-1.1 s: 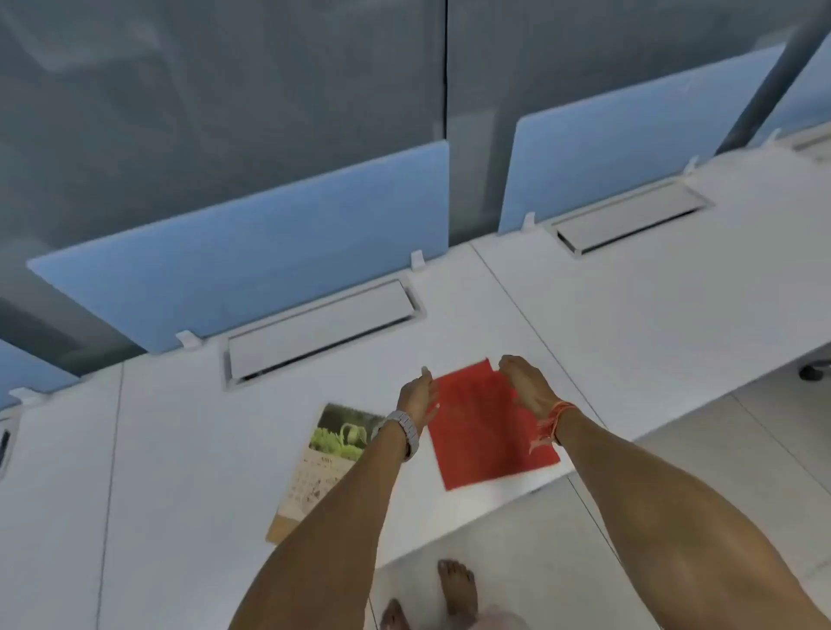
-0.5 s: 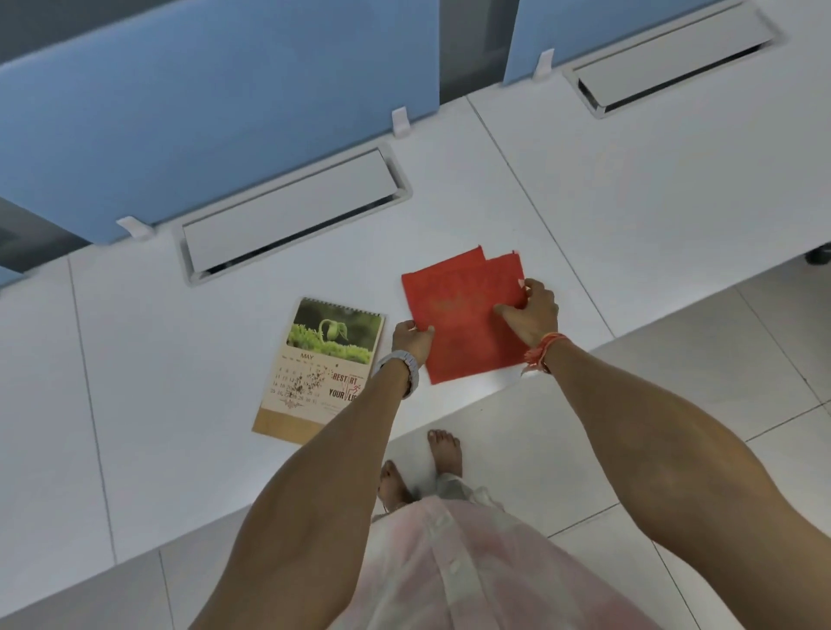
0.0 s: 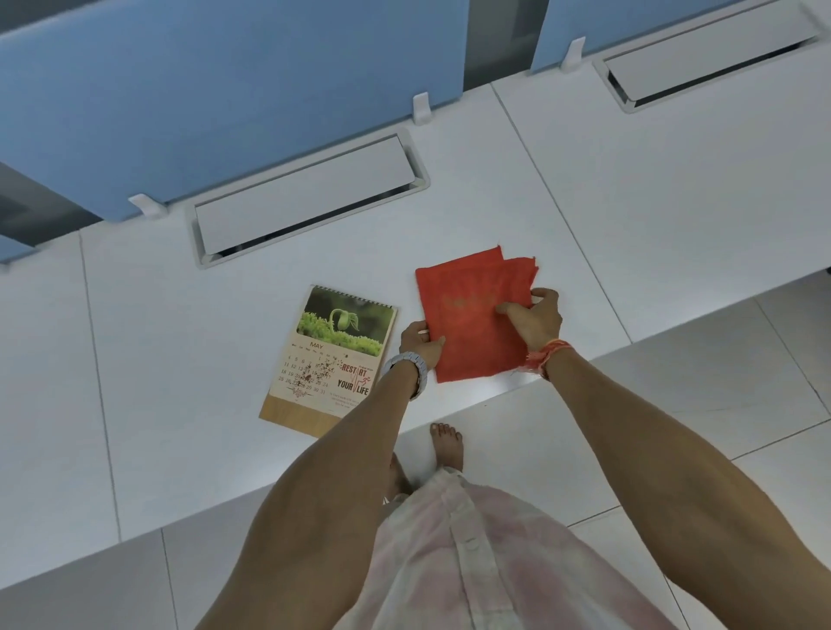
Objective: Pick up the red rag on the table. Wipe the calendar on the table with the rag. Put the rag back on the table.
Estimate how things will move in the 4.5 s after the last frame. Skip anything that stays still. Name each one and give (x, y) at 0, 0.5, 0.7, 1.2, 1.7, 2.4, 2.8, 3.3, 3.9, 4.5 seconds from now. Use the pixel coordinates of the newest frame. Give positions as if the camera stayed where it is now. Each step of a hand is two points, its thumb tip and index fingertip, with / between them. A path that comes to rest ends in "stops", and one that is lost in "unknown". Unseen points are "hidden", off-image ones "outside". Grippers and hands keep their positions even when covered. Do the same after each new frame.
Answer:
red rag: (478, 316) (468, 339) (407, 347) (332, 375) (330, 345) (317, 368) (317, 376) (319, 359) (272, 433) (395, 383)
left hand: (442, 341)/(432, 329) (330, 342)/(340, 323) (256, 384)/(253, 359) (277, 399)/(270, 369) (271, 399)/(273, 372) (267, 395)/(267, 370) (274, 398)/(266, 369) (272, 399)/(268, 371) (275, 401)/(267, 369) (353, 373)/(365, 358)
right hand: (499, 309)/(526, 296) (459, 323)/(460, 317) (382, 362)/(395, 383) (278, 402)/(285, 367) (278, 352)/(296, 331) (264, 378)/(276, 344) (264, 383)/(274, 350) (267, 367)/(277, 335) (256, 400)/(255, 400) (429, 349)/(425, 327)

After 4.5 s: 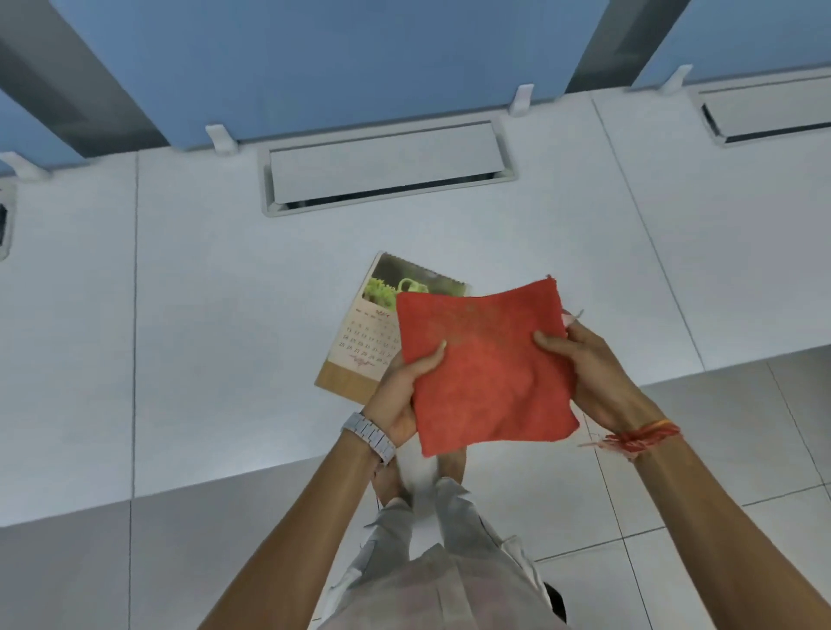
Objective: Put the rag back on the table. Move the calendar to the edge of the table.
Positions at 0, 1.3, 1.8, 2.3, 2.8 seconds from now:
red rag: (487, 366) (572, 316) stops
spiral desk calendar: (387, 331) (402, 339) (370, 273) (371, 179) (372, 192)
left hand: (453, 347)/(457, 335) (358, 321)/(349, 311) (283, 216)/(329, 249) (277, 141)/(336, 142) (287, 162)/(337, 169)
right hand: (533, 336)/(524, 314) (438, 353)/(449, 337) (428, 257)/(418, 241) (441, 154)/(423, 155) (441, 178)/(427, 181)

